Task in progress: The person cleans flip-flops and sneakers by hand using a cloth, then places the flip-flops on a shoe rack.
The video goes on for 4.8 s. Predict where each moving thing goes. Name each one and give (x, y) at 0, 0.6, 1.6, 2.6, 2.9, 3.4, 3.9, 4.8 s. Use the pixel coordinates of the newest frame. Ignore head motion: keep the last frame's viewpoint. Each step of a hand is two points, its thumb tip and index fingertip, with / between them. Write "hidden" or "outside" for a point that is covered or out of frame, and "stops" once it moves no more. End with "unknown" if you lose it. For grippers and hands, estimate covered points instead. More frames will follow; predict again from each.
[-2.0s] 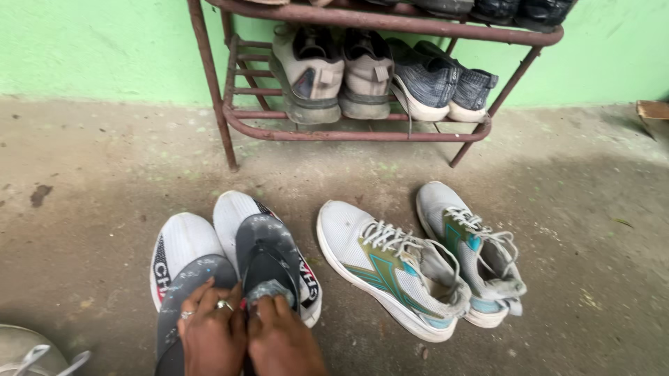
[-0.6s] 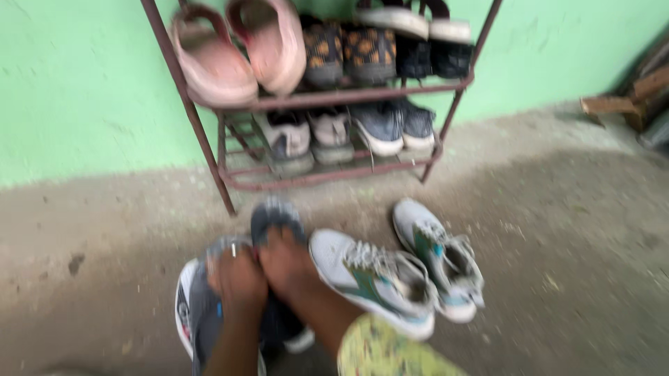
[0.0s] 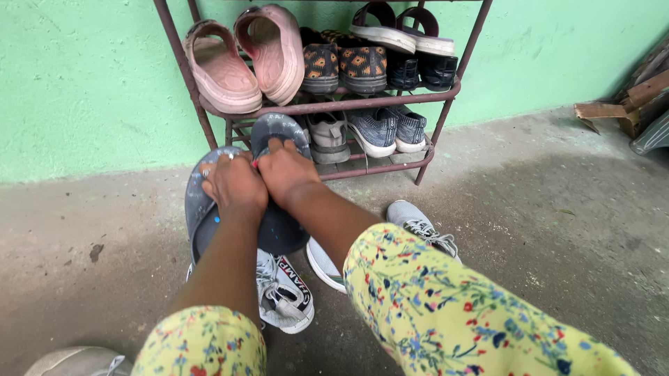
dark flip-flop with blue dots: (214, 214) (209, 301) outside outside outside (201, 373) outside outside
plain dark flip-flop: (282, 186) (271, 261) (266, 306) (259, 308) (261, 305) stops
small white cloth: hidden hidden (265, 301) (259, 309) (252, 287) (250, 286) (251, 288) (263, 313)
left hand: (251, 167)/(252, 162) (241, 251)/(241, 245) (243, 309)/(242, 296) (235, 312)/(236, 300) stops
right hand: (268, 171)/(269, 169) (261, 251)/(259, 247) (271, 330)/(256, 310) (265, 336)/(254, 320) (256, 307)/(249, 295) (257, 304)/(249, 294) (259, 308)/(254, 298) (274, 346)/(259, 329)

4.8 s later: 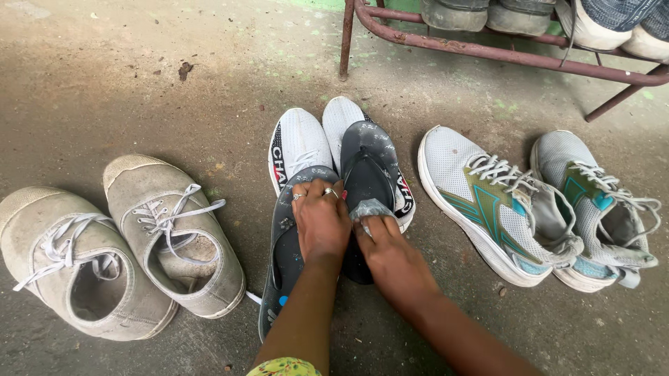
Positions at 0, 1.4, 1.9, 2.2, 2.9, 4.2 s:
dark flip-flop with blue dots: (293, 251) (292, 235) (287, 229) (287, 230) (288, 221) (285, 223)
small white cloth: (370, 212) (366, 160) hidden hidden hidden hidden
left hand: (338, 197)/(343, 183) (338, 183)/(340, 177) (335, 186)/(331, 178) (333, 191)/(329, 181) (338, 178)/(331, 175) (333, 184)/(326, 176)
right hand: (374, 251)/(361, 227) (361, 183)/(360, 176) (369, 192)/(361, 180) (370, 190)/(368, 183) (366, 192)/(359, 176) (357, 196)/(346, 175)

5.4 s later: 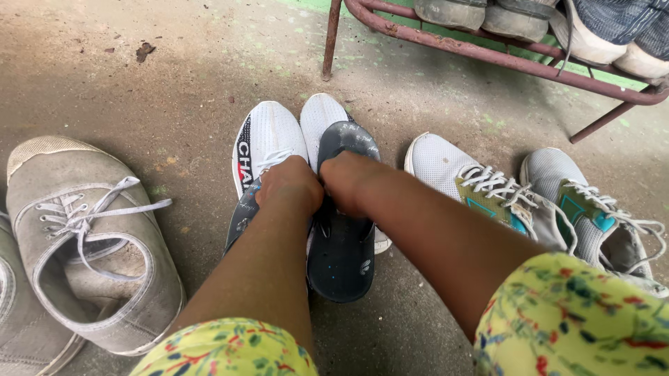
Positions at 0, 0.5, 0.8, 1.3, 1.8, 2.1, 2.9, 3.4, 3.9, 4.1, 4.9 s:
dark flip-flop with blue dots: (249, 225) (250, 226) (258, 239) (265, 256) (258, 270) (256, 270) (261, 289) (269, 280) (273, 272) (277, 241) (281, 241)
small white cloth: hidden hidden hidden (351, 167) (348, 177) (353, 187) (347, 203) (322, 180) (314, 219) (323, 146) (283, 251)
left hand: (313, 190)/(303, 179) (309, 184)/(302, 176) (312, 188)/(316, 183) (314, 185)/(313, 185) (314, 197)/(315, 191) (309, 195)/(313, 190) (307, 197)/(310, 193) (283, 213)/(266, 214) (277, 196)/(265, 204) (273, 180)/(270, 177) (260, 205)/(266, 183)
right hand: (347, 206)/(336, 195) (347, 204)/(337, 197) (339, 192)/(337, 178) (343, 201)/(330, 177) (348, 215)/(337, 195) (352, 223)/(348, 212) (343, 244)/(333, 227) (329, 193)/(312, 159) (332, 246)/(308, 237) (339, 176)/(314, 162) (286, 280)/(279, 266)

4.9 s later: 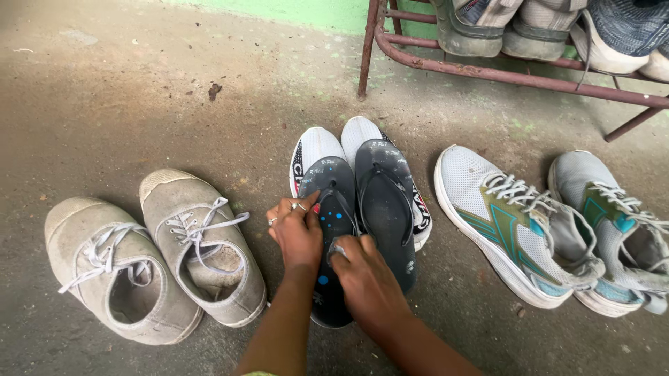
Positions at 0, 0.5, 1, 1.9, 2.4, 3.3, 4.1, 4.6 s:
small white cloth: (337, 249) (330, 213) (330, 208) (330, 200) (321, 204) (327, 205) (326, 234) (362, 210)
left hand: (314, 212)/(317, 195) (316, 214)/(318, 198) (309, 202)/(305, 198) (305, 210)/(303, 210) (302, 207)/(296, 210) (309, 218)/(308, 212) (308, 214)/(305, 209) (342, 194)/(333, 197)
right hand: (340, 270)/(334, 259) (330, 235)/(324, 217) (331, 234)/(318, 204) (322, 229)/(324, 205) (332, 237)/(316, 217) (330, 234)/(322, 217) (342, 265)/(327, 251) (375, 217)/(372, 202)

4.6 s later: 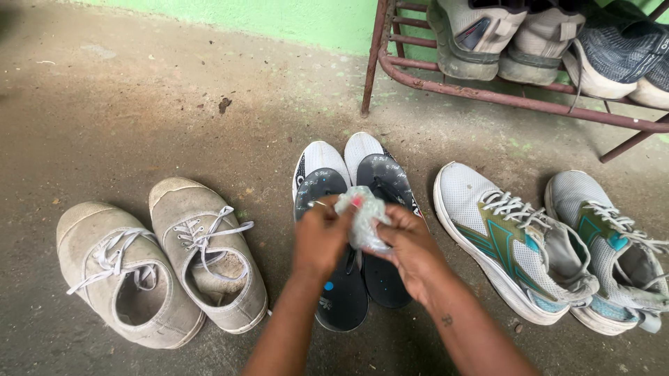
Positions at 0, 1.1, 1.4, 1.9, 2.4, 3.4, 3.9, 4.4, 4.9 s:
dark flip-flop with blue dots: (332, 251) (334, 251) (333, 240) (334, 241) (337, 247) (341, 249) (315, 234) (304, 234) (310, 222)
small white cloth: (365, 218) (336, 225) (336, 218) (334, 219) (337, 215) (414, 178) (380, 182) (301, 238) (366, 193)
left hand: (346, 202)/(337, 205) (327, 244)/(331, 239) (328, 242)/(328, 230) (323, 235)/(324, 234) (327, 229)/(331, 229) (308, 228)/(312, 206) (328, 196)/(331, 181) (327, 182)/(333, 170) (317, 184)/(327, 175)
right hand: (377, 226)/(374, 211) (345, 236)/(334, 226) (344, 242)/(335, 226) (341, 233)/(335, 229) (348, 228)/(343, 229) (419, 190)/(426, 158) (383, 189)/(363, 176) (347, 266)/(321, 249) (375, 213)/(354, 186)

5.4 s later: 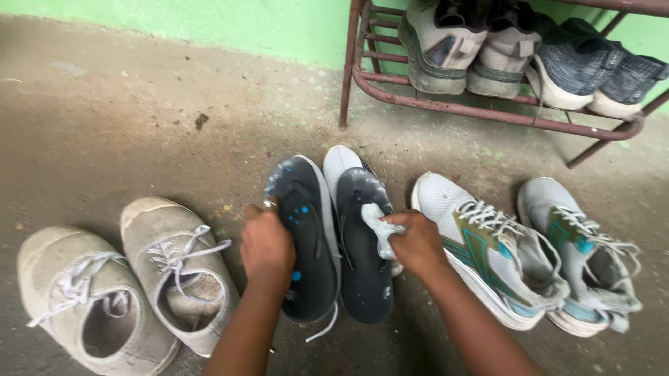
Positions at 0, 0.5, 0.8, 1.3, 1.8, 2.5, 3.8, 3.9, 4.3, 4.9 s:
dark flip-flop with blue dots: (303, 240) (290, 249) stops
plain dark flip-flop: (365, 245) (394, 229) (348, 243) (343, 238) (334, 230) (335, 224) (345, 245) (346, 247) (338, 239) (361, 256)
small white cloth: (380, 228) (383, 215) (350, 223) (341, 216) (384, 213) (337, 203) (359, 206) (392, 202) (397, 213) (404, 217)
left hand: (272, 219)/(271, 208) (332, 219)/(320, 215) (325, 203)/(350, 205) (313, 208)/(322, 216) (304, 200)/(311, 209) (302, 195)/(309, 200) (321, 209)/(325, 220) (319, 215)/(323, 226) (318, 199)/(324, 214) (341, 241)/(316, 227)
right hand: (395, 237)/(382, 219) (392, 224)/(387, 208) (364, 229)/(348, 214) (366, 228)/(355, 202) (397, 241)/(389, 216) (377, 230)/(364, 205) (390, 222)/(376, 197) (405, 218)/(392, 191) (414, 231)/(407, 207) (418, 228)/(405, 209)

